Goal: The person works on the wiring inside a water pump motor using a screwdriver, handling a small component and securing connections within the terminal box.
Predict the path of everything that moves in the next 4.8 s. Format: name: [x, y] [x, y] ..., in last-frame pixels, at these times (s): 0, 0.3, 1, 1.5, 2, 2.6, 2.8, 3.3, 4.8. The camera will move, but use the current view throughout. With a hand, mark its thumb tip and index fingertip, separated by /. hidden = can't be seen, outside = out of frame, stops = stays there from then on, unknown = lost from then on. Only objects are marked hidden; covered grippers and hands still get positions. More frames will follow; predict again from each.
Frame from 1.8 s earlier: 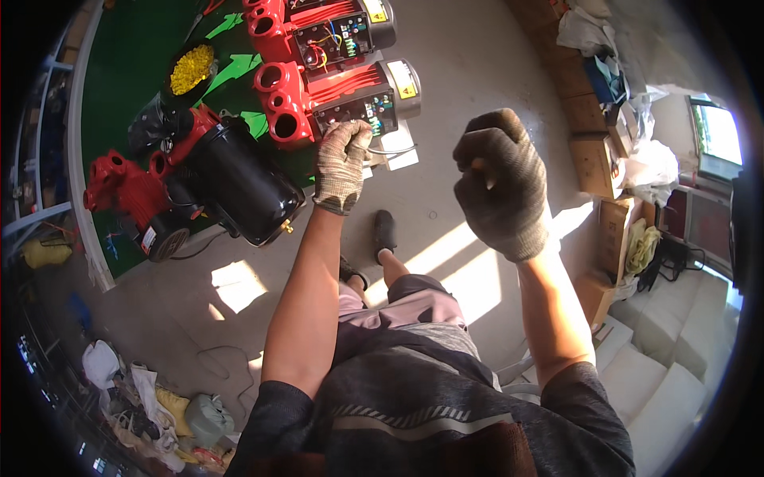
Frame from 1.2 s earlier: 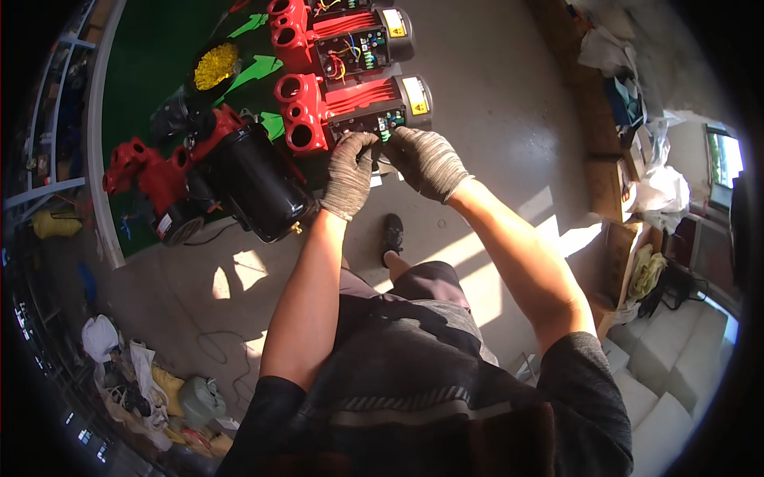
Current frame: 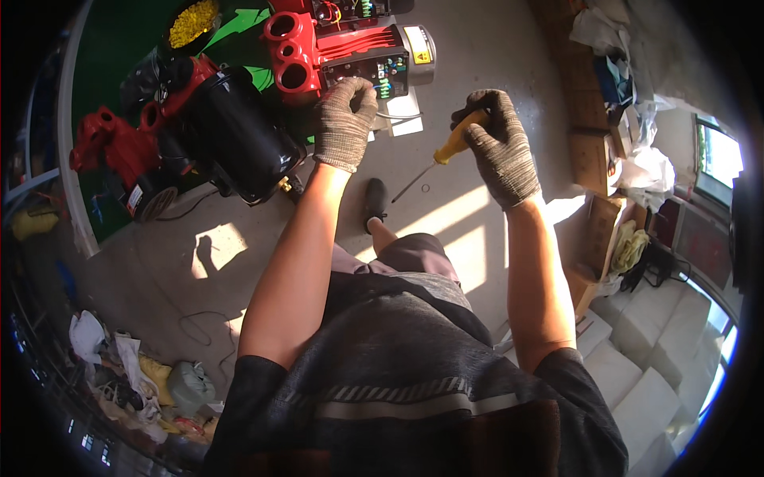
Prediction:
yellow-handled screwdriver: [449, 149] [507, 161] [499, 168] [508, 165] [491, 153] [468, 146] [460, 144] [450, 149] [429, 155]
left hand: [373, 91]/[371, 88] [368, 88]/[363, 84] [365, 83]/[362, 80] [367, 80]/[362, 77] stops
right hand: [467, 121]/[470, 101] [548, 152]/[562, 140] [549, 163]/[557, 155] [544, 185]/[557, 162] [504, 189]/[532, 166] unknown

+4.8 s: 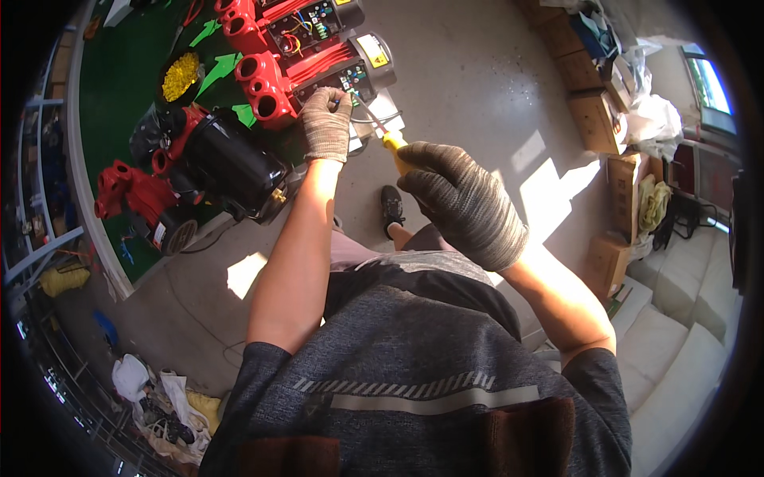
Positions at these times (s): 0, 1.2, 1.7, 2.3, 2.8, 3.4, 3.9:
left hand: [348, 92]/[343, 93] [347, 95]/[343, 93] [349, 101]/[347, 96] [348, 106]/[345, 90] [384, 107]/[414, 119] [384, 108]/[400, 118] [350, 118]/[331, 102]
right hand: [427, 207]/[401, 178] [408, 176]/[408, 149] [420, 169]/[420, 141] [416, 181]/[416, 149] [402, 168]/[424, 142] [421, 164]/[434, 140] [411, 181]/[419, 156]

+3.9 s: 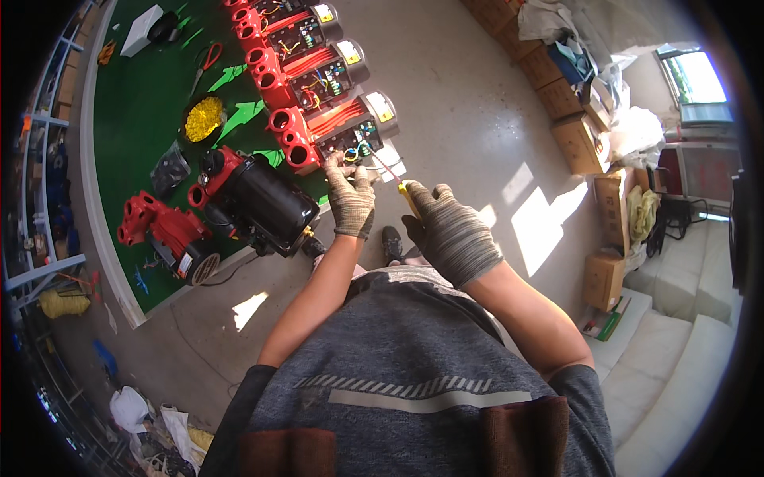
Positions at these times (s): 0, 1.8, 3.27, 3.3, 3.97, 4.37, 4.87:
yellow-handled screwdriver: [405, 191] [436, 171] [439, 195] [438, 195] [465, 190] [488, 227] [489, 223]
left hand: [361, 165]/[345, 151] [379, 129]/[375, 133] [361, 147]/[360, 144] [361, 146]/[361, 143] [381, 125]/[376, 124] [396, 124]/[390, 120] [397, 132]/[387, 126]
right hand: [418, 217]/[423, 196] [433, 175]/[428, 155] [451, 211]/[443, 185] [448, 211]/[441, 186] [468, 203]/[469, 180] [488, 238]/[493, 218] [492, 231]/[494, 215]

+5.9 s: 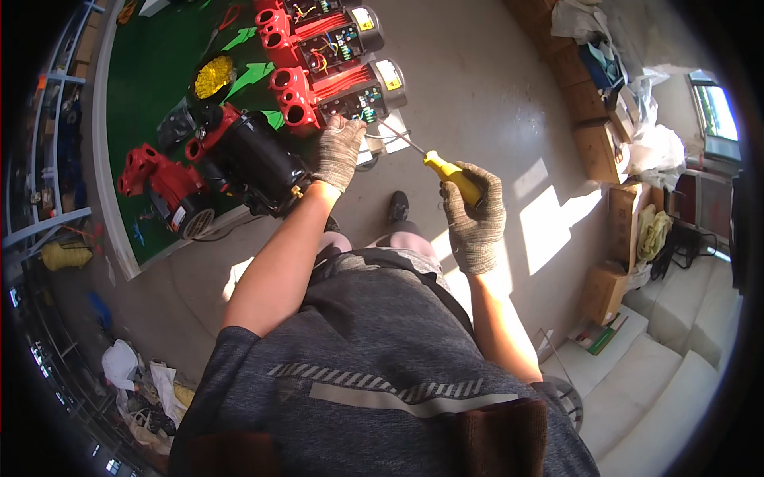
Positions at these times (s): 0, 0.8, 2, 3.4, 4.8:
yellow-handled screwdriver: [438, 163] [434, 156] [408, 168] [400, 161] [427, 131]
left hand: [360, 124]/[360, 117] [359, 119]/[356, 113] [356, 110]/[356, 110] [362, 113]/[361, 110] [374, 107]/[371, 107]
right hand: [447, 185]/[463, 164] [442, 168]/[458, 157] [411, 190]/[425, 170] [410, 186]/[409, 171] [430, 148]/[455, 122]

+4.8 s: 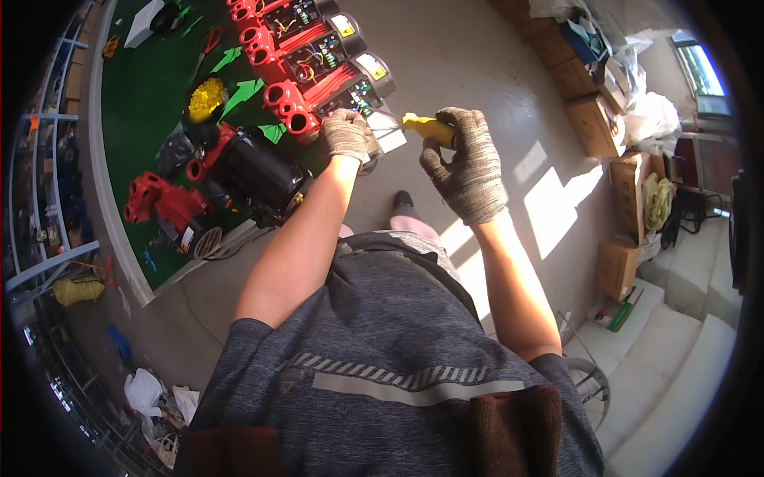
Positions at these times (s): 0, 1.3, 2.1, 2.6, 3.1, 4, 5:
yellow-handled screwdriver: [418, 124] [413, 124] [409, 137] [425, 134] [466, 143] [469, 191] [407, 157]
left hand: [365, 110]/[362, 110] [358, 110]/[356, 113] [358, 111]/[358, 113] [361, 108]/[360, 112] [382, 93]/[385, 93] [380, 89]/[371, 88] [357, 117]/[356, 122]
right hand: [423, 141]/[444, 112] [433, 150]/[432, 116] [420, 161]/[413, 141] [433, 148]/[444, 125] [478, 165]/[482, 158] [460, 182]/[454, 164] [408, 164]/[401, 141]

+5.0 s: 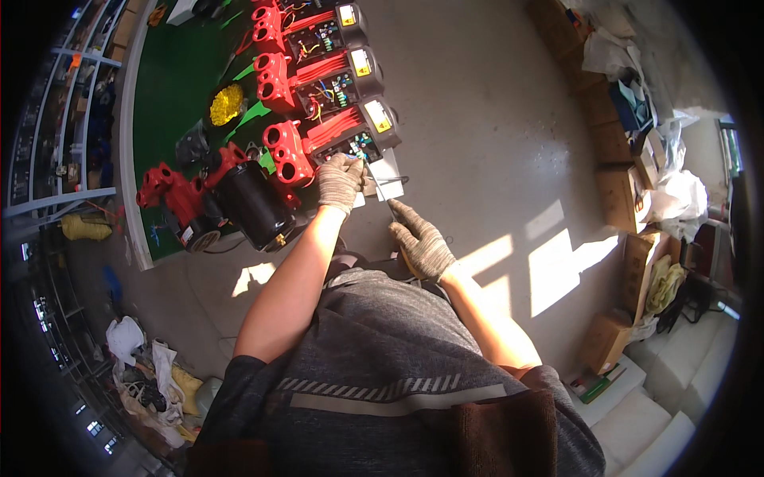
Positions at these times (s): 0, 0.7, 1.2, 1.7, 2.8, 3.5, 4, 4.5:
yellow-handled screwdriver: [395, 215] [400, 222] [398, 222] [404, 227] [417, 215] [405, 221] [400, 214] [395, 209]
right hand: [393, 223]/[395, 196] [395, 223]/[395, 199] [394, 218]/[394, 194] [405, 204]/[390, 193] [418, 220]/[412, 188] [411, 242]/[408, 212] [413, 240]/[402, 211] [405, 237]/[395, 208]

